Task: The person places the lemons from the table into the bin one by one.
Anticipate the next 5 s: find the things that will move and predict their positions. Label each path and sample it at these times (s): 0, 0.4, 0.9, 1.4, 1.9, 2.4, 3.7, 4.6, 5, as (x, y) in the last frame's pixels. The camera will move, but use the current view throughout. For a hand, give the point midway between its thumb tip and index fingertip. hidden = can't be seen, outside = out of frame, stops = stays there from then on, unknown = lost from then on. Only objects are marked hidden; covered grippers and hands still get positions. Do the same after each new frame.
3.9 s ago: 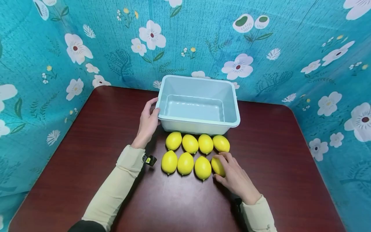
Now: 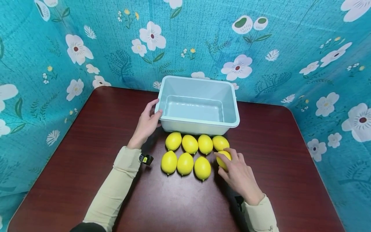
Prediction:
yellow lemon: (224, 160) (224, 158) (225, 154) (226, 151) (227, 146) (229, 140) (228, 126) (227, 115) (226, 113)
right hand: (221, 162) (221, 159) (221, 156) (222, 154) (223, 149) (225, 143) (225, 128) (224, 116) unknown

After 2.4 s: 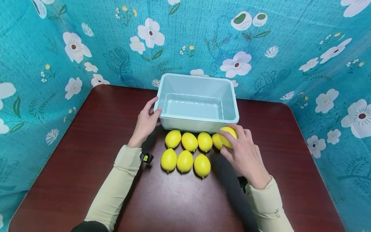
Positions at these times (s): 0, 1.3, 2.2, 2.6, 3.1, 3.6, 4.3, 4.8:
yellow lemon: (228, 137) (227, 123) (224, 111) (223, 109) stops
right hand: (224, 141) (225, 125) (224, 114) unknown

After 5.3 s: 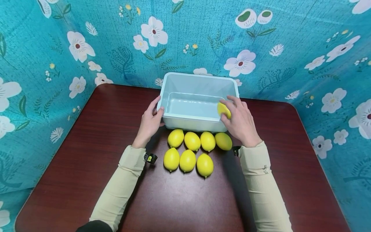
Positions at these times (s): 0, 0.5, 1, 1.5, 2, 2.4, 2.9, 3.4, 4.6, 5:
yellow lemon: (225, 110) (189, 110) stops
right hand: (225, 107) (227, 107) (231, 108) (235, 111) (239, 116) (241, 119) (243, 128) (235, 138) (222, 141) (222, 142)

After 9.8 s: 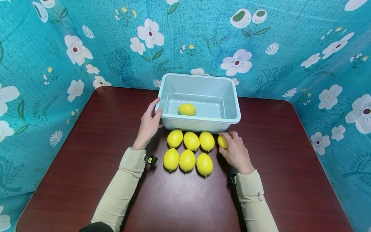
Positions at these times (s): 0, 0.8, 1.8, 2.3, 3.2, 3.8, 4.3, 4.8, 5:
yellow lemon: (224, 142) (225, 143) (226, 144) (228, 145) (230, 147) (231, 146) (232, 146) (233, 144) (234, 143)
right hand: (223, 141) (224, 142) (224, 144) (226, 144) (228, 146) (229, 144) (229, 144) (231, 142) (231, 141)

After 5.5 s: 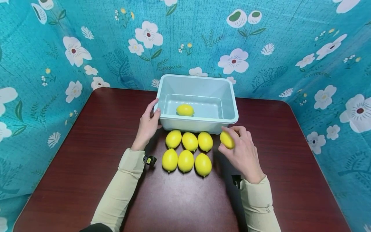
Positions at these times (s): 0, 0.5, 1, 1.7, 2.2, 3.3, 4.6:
yellow lemon: (228, 139) (229, 142) (229, 142) (233, 135) (235, 130) (232, 119) (229, 114)
right hand: (225, 137) (227, 140) (227, 140) (231, 132) (232, 127) (231, 117) (228, 113)

